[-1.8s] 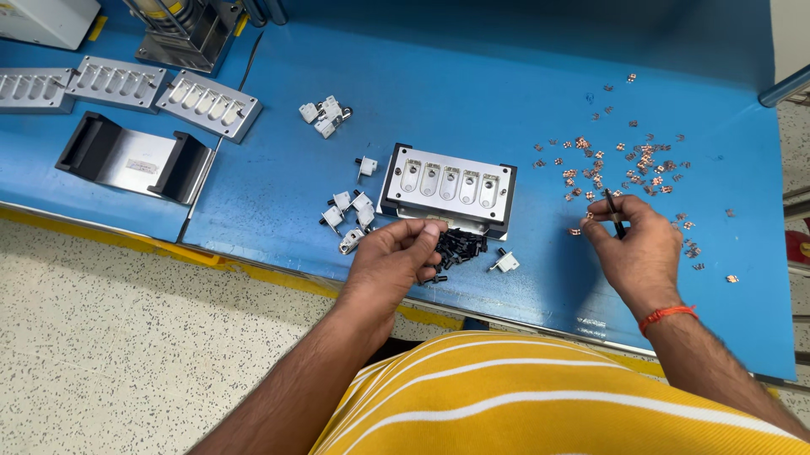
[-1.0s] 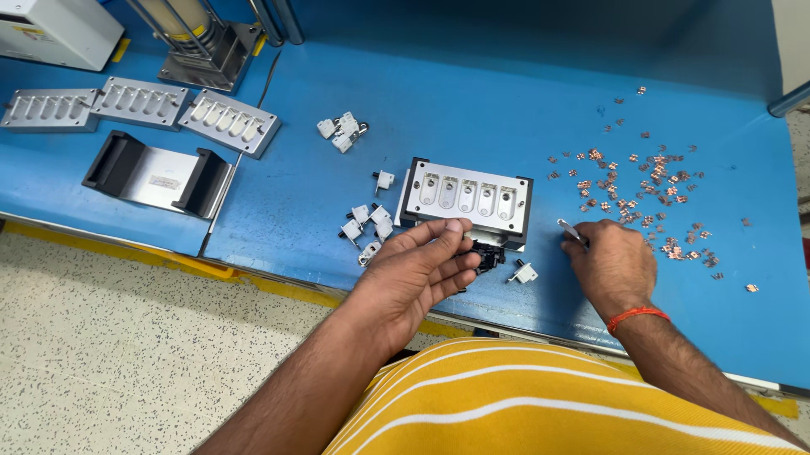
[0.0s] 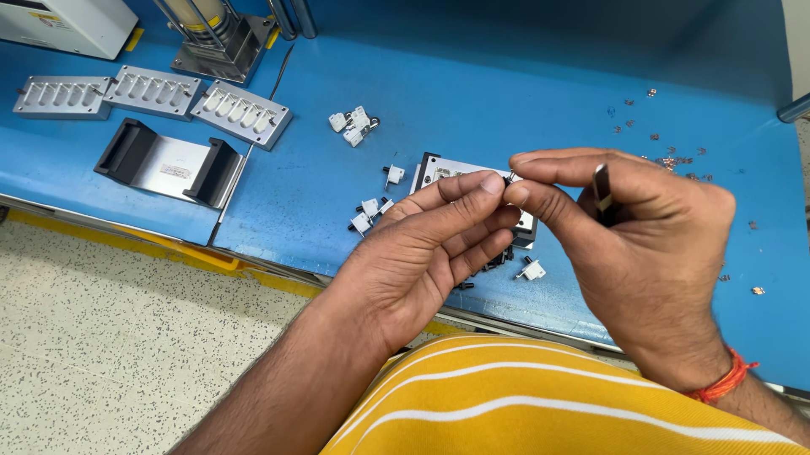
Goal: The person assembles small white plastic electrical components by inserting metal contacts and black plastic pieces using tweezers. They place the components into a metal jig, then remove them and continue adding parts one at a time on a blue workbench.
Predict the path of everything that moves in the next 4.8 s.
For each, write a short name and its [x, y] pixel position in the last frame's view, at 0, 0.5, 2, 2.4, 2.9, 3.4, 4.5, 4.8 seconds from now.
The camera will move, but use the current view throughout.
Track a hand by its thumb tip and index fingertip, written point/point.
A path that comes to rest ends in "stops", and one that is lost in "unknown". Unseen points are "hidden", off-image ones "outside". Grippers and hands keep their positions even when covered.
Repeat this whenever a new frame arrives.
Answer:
black metal tweezers: [604, 193] [558, 228] [721, 211] [724, 230] [722, 231] [640, 156] [643, 108] [598, 153]
white plastic switch housing: [354, 135] [354, 135] hidden hidden [359, 124] [468, 153] [492, 163] [508, 154]
white plastic switch housing: [338, 121] [338, 121] hidden [334, 119] [307, 126] stops
small black plastic plunger: [508, 181] [485, 187] [628, 172] [631, 188] [627, 194] [532, 144] [508, 160] [531, 147]
left hand: [486, 186]/[495, 186] [467, 187]/[474, 188] [379, 139]/[369, 89] [377, 157]/[369, 124] [374, 133]/[365, 112] [461, 151]/[473, 126] [475, 162]/[488, 130] [481, 154]/[493, 126]
right hand: [519, 179]/[531, 168] [493, 198]/[500, 168] [642, 192]/[643, 179] [645, 205]/[649, 192] [641, 208]/[641, 194] [540, 162]/[553, 139] [588, 151]/[597, 131] [516, 190]/[527, 152]

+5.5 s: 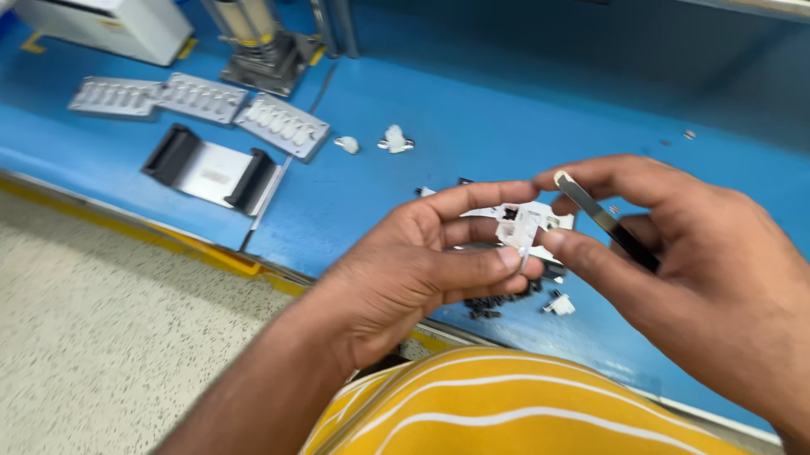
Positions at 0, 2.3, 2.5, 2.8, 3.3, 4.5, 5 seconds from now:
black metal tweezers: [605, 221] [646, 126] [640, 126] [653, 128] [781, 147] [704, 298] [670, 287]
white plastic switch housing: [518, 227] [504, 227] [507, 228] [519, 224] [369, 204] hidden [383, 220]
white plastic switch housing: [347, 144] [347, 144] [347, 144] [347, 144] [347, 144] [432, 196] [462, 288]
left hand: [522, 253]/[533, 197] [524, 275]/[532, 187] [530, 275]/[543, 186] [553, 263]/[561, 170] [380, 218]/[378, 187] [448, 207]/[434, 197] [485, 304]/[470, 299]
right hand: [560, 228]/[547, 194] [724, 123]/[665, 92] [742, 121]/[675, 94] [750, 142]/[677, 113] outside [660, 292]/[676, 289] [637, 298]/[645, 295]

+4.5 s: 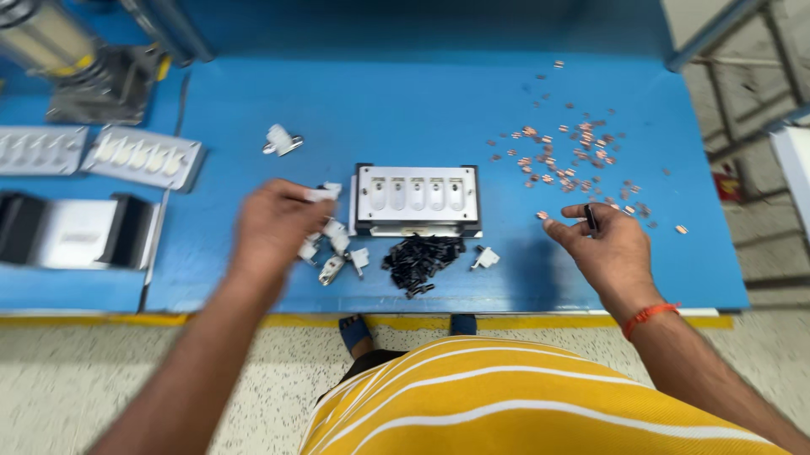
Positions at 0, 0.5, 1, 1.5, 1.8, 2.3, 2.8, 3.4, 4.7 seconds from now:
black metal tweezers: [591, 220] [566, 216] [593, 214] [620, 229] [600, 210] [538, 181] [505, 154] [583, 231] [642, 225]
white plastic switch housing: [321, 195] [371, 292] [416, 274] [422, 281] [421, 276] [393, 268] [365, 240] [354, 273] hidden
tiny copper contact: hidden hidden hidden [575, 210] [572, 211] [524, 194] [422, 160] [523, 235] [577, 225]
left hand: [330, 205]/[315, 198] [385, 298]/[372, 296] [426, 283]/[411, 279] [433, 288]/[420, 287] [436, 283]/[418, 279] [422, 286]/[402, 251] [389, 265]/[369, 229] [379, 271]/[379, 270] [417, 305]/[432, 275]
right hand: [554, 226]/[568, 218] [543, 235]/[549, 230] [564, 225]/[563, 224] [598, 233]/[595, 232] [572, 223]/[579, 213] [530, 197]/[526, 186] [446, 184]/[436, 156] [531, 244]/[527, 234] [584, 234]/[581, 229]

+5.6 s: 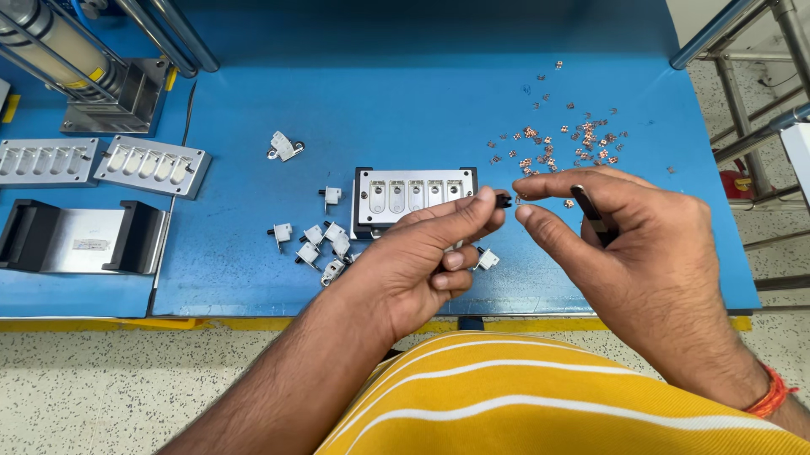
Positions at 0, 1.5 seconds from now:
black metal tweezers: [594, 216] [609, 189]
small black plastic plunger: [502, 200] [512, 175]
left hand: [483, 196]/[494, 209] [471, 225]/[482, 185]
right hand: [528, 220]/[531, 185] [530, 195]/[528, 167]

